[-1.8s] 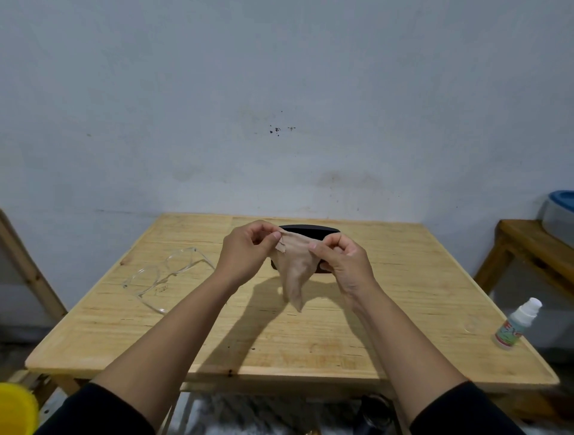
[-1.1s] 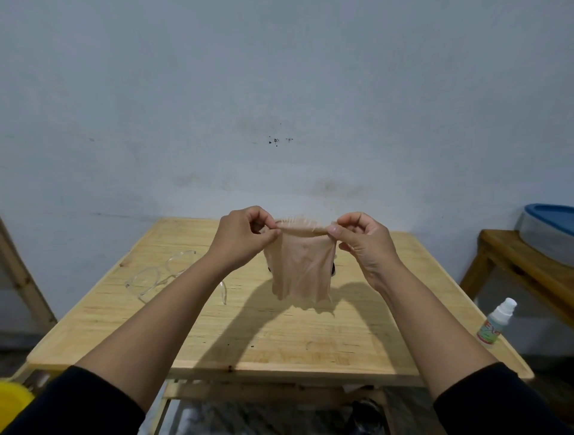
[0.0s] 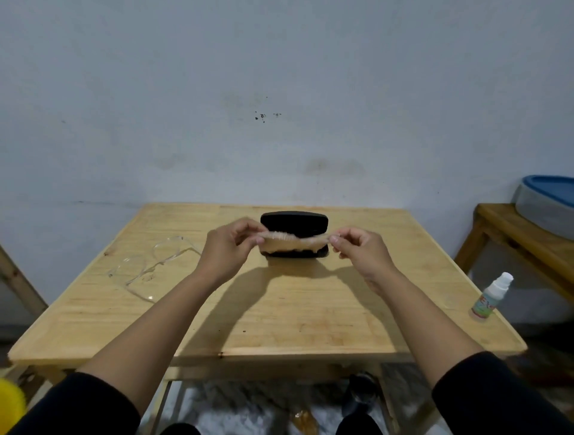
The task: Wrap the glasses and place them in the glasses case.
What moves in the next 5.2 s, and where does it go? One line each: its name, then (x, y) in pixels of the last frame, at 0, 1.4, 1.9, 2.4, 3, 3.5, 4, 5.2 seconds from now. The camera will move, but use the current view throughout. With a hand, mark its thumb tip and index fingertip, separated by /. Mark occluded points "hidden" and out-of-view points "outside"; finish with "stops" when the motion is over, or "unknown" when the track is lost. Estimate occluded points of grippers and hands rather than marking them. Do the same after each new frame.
beige cleaning cloth: (294, 243) (285, 299) (285, 299) (285, 299) (285, 299) (285, 299) (285, 299) (286, 279)
clear-framed glasses: (150, 262) (150, 262) (144, 259) (170, 263) (283, 278) (289, 283) (287, 276) (287, 276)
left hand: (261, 238)/(266, 233) (233, 274)/(235, 262) (137, 298)/(142, 285) (131, 251)/(135, 246) (248, 251)/(253, 246) (254, 257)/(259, 252) (242, 268)/(241, 251) (255, 264)/(259, 270)
right hand: (332, 238)/(329, 239) (270, 263)/(265, 256) (211, 256)/(194, 250) (211, 229)/(204, 230) (326, 242)/(317, 238) (331, 255)/(322, 251) (332, 275)/(333, 262) (316, 274)/(313, 276)

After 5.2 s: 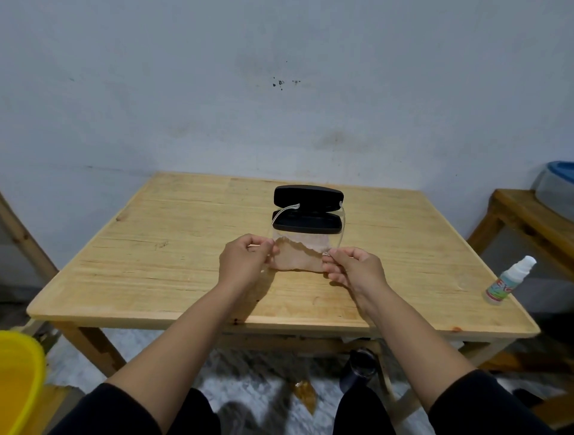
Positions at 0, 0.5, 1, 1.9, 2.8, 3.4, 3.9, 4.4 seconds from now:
beige cleaning cloth: (300, 254) (301, 253) (300, 256) (298, 262) (299, 263) (299, 263) (297, 263) (308, 215)
clear-framed glasses: (302, 248) (302, 248) (302, 248) (302, 248) (296, 253) (301, 253) (297, 252) (307, 204)
left hand: (270, 237)/(274, 243) (269, 242)/(272, 242) (269, 230)/(270, 231) (269, 234)/(277, 239) (265, 240)/(273, 237) (275, 243)/(283, 235) (265, 245)/(271, 240) (270, 202)/(282, 195)
right hand: (332, 250)/(328, 253) (332, 257)/(332, 254) (335, 237)/(334, 235) (328, 247)/(325, 247) (323, 254)/(321, 249) (329, 245)/(325, 246) (325, 255)/(325, 247) (335, 206)/(334, 199)

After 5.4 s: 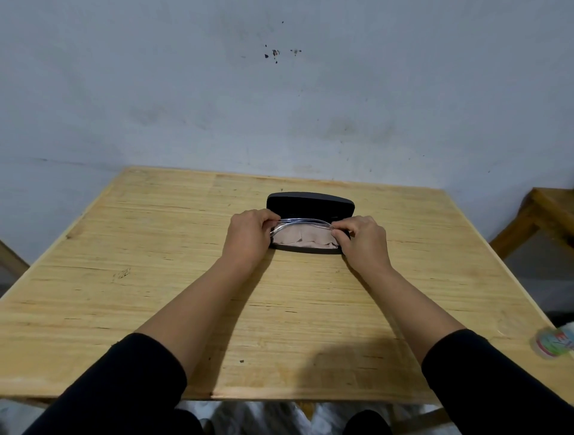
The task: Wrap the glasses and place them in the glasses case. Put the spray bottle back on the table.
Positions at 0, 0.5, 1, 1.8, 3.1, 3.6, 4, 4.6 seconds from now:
black glasses case: (310, 220) (310, 222) (308, 222) (309, 234) (291, 178) (297, 182) stops
left hand: (269, 222)/(277, 215) (288, 248)/(261, 217) (280, 251)/(259, 219) (277, 250)/(268, 215) (267, 185)/(258, 167) (263, 189)/(261, 183) (297, 169)/(284, 162) (465, 255)/(444, 229)
right hand: (333, 230)/(331, 226) (351, 214)/(353, 212) (347, 203)/(345, 211) (342, 246)/(348, 225) (316, 186)/(325, 170) (325, 196)/(328, 179) (344, 198)/(353, 178) outside

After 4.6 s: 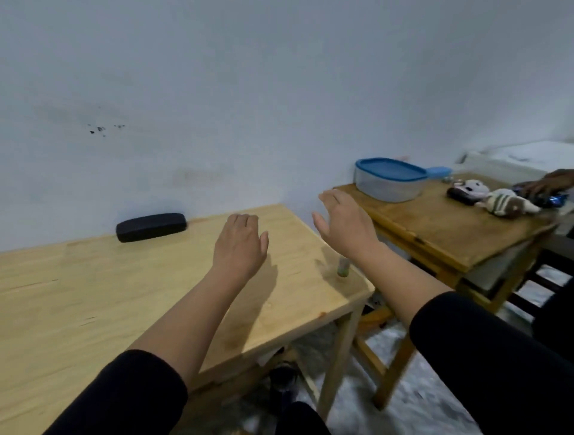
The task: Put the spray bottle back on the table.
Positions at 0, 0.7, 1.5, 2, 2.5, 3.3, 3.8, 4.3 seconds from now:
small white spray bottle: (344, 265) (343, 259) (342, 259) (342, 259) (342, 258) (312, 248) (231, 224) (199, 206)
clear bottle cap: (319, 271) (319, 271) (329, 230) (347, 240) (345, 242) (314, 229) (232, 206) (198, 191)
left hand: (265, 230)/(253, 220) (307, 279)/(296, 271) (331, 233)/(331, 223) (346, 244)/(351, 225) (341, 257)/(346, 237) (290, 253)/(285, 242) (181, 253)/(172, 252) (179, 255)/(168, 245)
right hand: (316, 211)/(323, 191) (345, 267)/(356, 249) (341, 264)/(347, 248) (346, 263)/(354, 240) (346, 259)/(346, 234) (313, 245)/(315, 223) (230, 220)/(230, 200) (200, 201)/(196, 187)

